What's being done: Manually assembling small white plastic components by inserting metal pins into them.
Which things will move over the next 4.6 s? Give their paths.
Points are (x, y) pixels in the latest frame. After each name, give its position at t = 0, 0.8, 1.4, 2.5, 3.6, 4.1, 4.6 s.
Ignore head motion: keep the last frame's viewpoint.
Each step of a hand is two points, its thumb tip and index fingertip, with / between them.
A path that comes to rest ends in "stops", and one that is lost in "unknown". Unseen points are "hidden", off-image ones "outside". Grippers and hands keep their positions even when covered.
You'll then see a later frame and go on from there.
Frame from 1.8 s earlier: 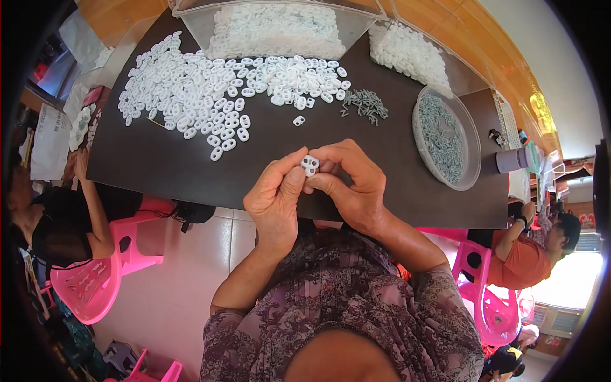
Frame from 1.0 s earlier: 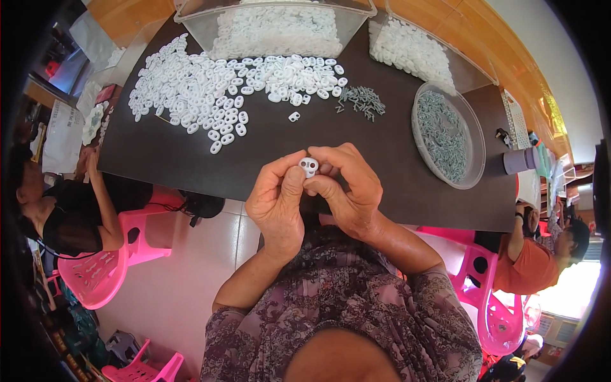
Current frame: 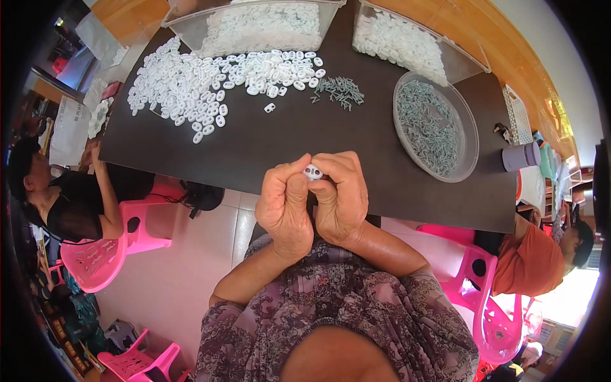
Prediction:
white plastic cord lock: (313, 172) (330, 166) (352, 119) hidden hidden hidden hidden
small white two-hole insert: (270, 108) (270, 108) (270, 108) hidden (286, 132) (294, 145) (296, 153)
small gray metal pin: hidden hidden hidden hidden (305, 127) (303, 147) (302, 151)
left hand: (298, 178)/(303, 160) (319, 167)/(322, 155) (282, 132)/(284, 120) (271, 122)/(268, 117) (286, 132)/(289, 127) (296, 146)/(298, 142) (299, 154)/(298, 152)
right hand: (305, 179)/(319, 161) (321, 169)/(337, 154) (358, 125)/(361, 117) (325, 96)/(320, 91) (311, 129)/(310, 120) (308, 148)/(308, 136) (304, 154)/(305, 144)

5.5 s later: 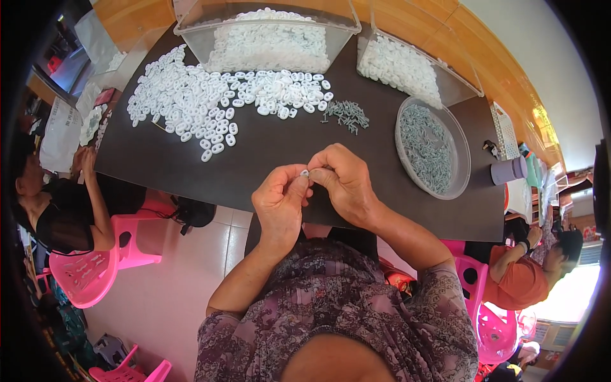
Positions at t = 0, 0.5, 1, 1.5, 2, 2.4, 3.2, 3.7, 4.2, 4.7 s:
small white two-hole insert: (305, 174) (294, 165) (295, 165) (296, 164) (298, 167) (297, 168) (296, 170) stops
white oval two-hole shell: (309, 108) (309, 108) (304, 114) (315, 147) (308, 156) (305, 157) (304, 161) (303, 162) (300, 166) (297, 167)
small gray metal pin: (309, 174) (302, 162) (302, 161) (303, 160) (304, 163) (301, 164) (302, 166) hidden hidden hidden
left hand: (305, 175)/(308, 172) (294, 165)/(295, 159) unknown
right hand: (316, 173)/(316, 169) (319, 109)/(320, 106) (310, 115)/(314, 112) (320, 149)/(317, 140) (315, 157)/(311, 148) (314, 158)/(309, 151) (314, 162)/(310, 154) (313, 163)/(309, 155) (309, 166)/(304, 159) (307, 173)/(302, 163)

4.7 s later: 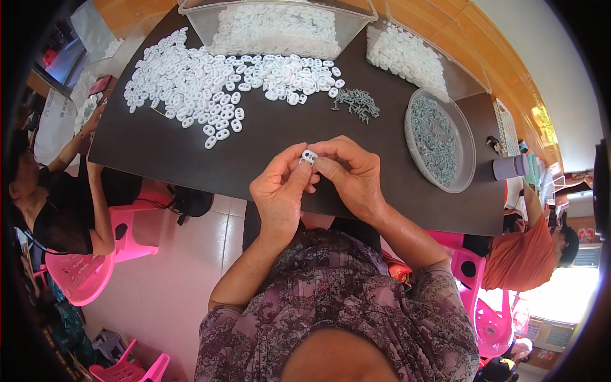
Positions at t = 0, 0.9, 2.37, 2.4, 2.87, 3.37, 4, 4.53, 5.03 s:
small white two-hole insert: (306, 161) (312, 168) (352, 195) (353, 196) (362, 202) (351, 205) (349, 205) (343, 195) (335, 183)
white oval two-hole shell: (309, 156) (313, 163) (351, 186) (352, 187) (361, 194) (351, 200) (350, 200) (343, 194) (335, 180)
left hand: (306, 162)/(304, 144) (306, 166)/(307, 150) (339, 193)/(339, 178) (339, 193)/(339, 178) (349, 201)/(347, 181) (343, 208)/(341, 187) (342, 207)/(340, 188) (335, 196)/(334, 182) (322, 184)/(326, 166)
right hand: (318, 162)/(313, 151) (320, 174)/(319, 154) (345, 204)/(359, 177) (346, 205)/(360, 177) (356, 209)/(368, 181) (347, 211)/(358, 189) (343, 209)/(356, 189) (336, 199)/(348, 184) (334, 185)/(346, 174)

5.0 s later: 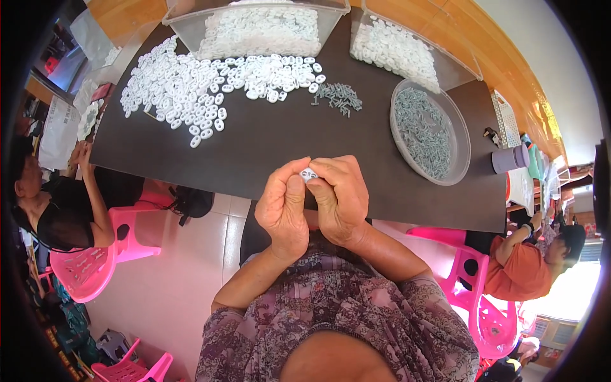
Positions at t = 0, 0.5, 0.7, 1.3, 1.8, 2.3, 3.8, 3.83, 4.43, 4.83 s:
white oval two-hole shell: (308, 174) (395, 41) (414, 13) hidden hidden hidden hidden hidden hidden hidden
small white two-hole insert: hidden hidden hidden hidden hidden (284, 116) (294, 157) (294, 157) (297, 160) (298, 147)
white oval two-hole shell: hidden hidden hidden hidden (291, 110) (276, 111) stops
left hand: (295, 178)/(300, 160) (264, 114)/(265, 101) (273, 107)/(269, 103) (275, 113)/(276, 106) (288, 119)/(288, 103) (278, 114)/(280, 113) (287, 148)/(289, 154) (288, 148)/(290, 154) (291, 154)/(294, 153) (301, 134)/(304, 126)
right hand: (309, 179)/(317, 167) (397, 57)/(401, 53) (417, 15)/(420, 11) (394, 35)/(395, 31) (316, 97)/(315, 93) (311, 114)/(308, 108) (329, 112)/(329, 108) (329, 108)/(328, 104) (322, 109)/(327, 109) (315, 126)/(315, 129)

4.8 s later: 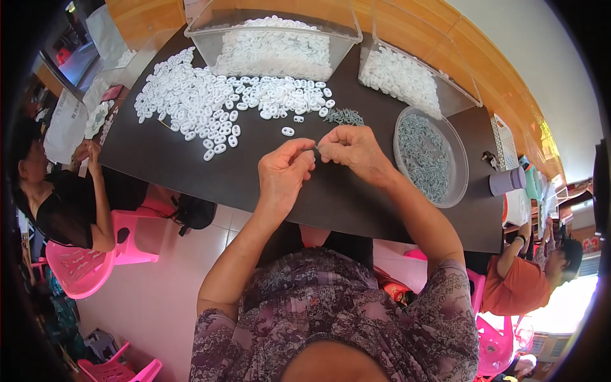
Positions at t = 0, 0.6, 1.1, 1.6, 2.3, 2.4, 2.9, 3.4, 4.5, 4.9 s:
small white two-hole insert: (307, 166) (308, 149) (309, 137) (317, 164) (324, 181) (324, 182) (313, 186) (312, 187) (307, 183) (308, 184)
small gray metal pin: (317, 149) (330, 141) (332, 139) (326, 162) (331, 178) (330, 179) (319, 184) (317, 185) (312, 183) (308, 178)
left hand: (310, 154)/(314, 147) (315, 142)/(315, 146) (312, 139)/(311, 133) (317, 165)/(318, 156) (325, 180)/(326, 176) (323, 182)/(325, 178) (314, 184)/(316, 182) (312, 188)/(312, 185) (307, 186)/(307, 180) (306, 188)/(306, 182)
right hand: (324, 148)/(323, 150) (336, 135)/(335, 139) (339, 140)/(340, 140) (332, 164)/(331, 158) (335, 179)/(335, 170) (334, 180)/(334, 171) (324, 184)/(325, 176) (322, 188)/(321, 178) (319, 184)/(318, 178) (318, 182)/(316, 180)

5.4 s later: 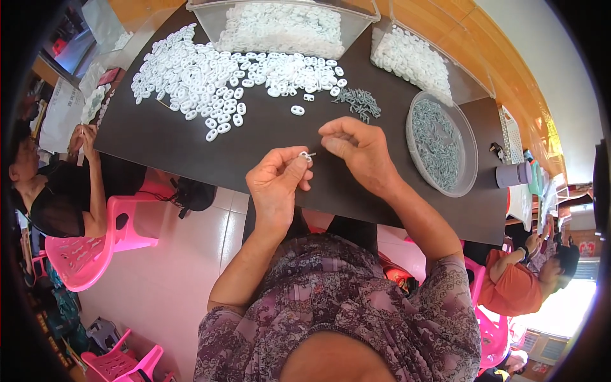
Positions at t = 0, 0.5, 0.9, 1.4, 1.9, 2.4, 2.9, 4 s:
white oval two-hole shell: (297, 110) (307, 126) (316, 140) (318, 152) (320, 165) (331, 155) (329, 162) (329, 157)
right hand: (328, 141)/(324, 135) (301, 109)/(302, 106) (323, 143)/(319, 134) (322, 156)/(319, 150) (322, 158)/(321, 155) (335, 156)/(328, 148) (336, 166)/(330, 156) (333, 161)/(327, 146)

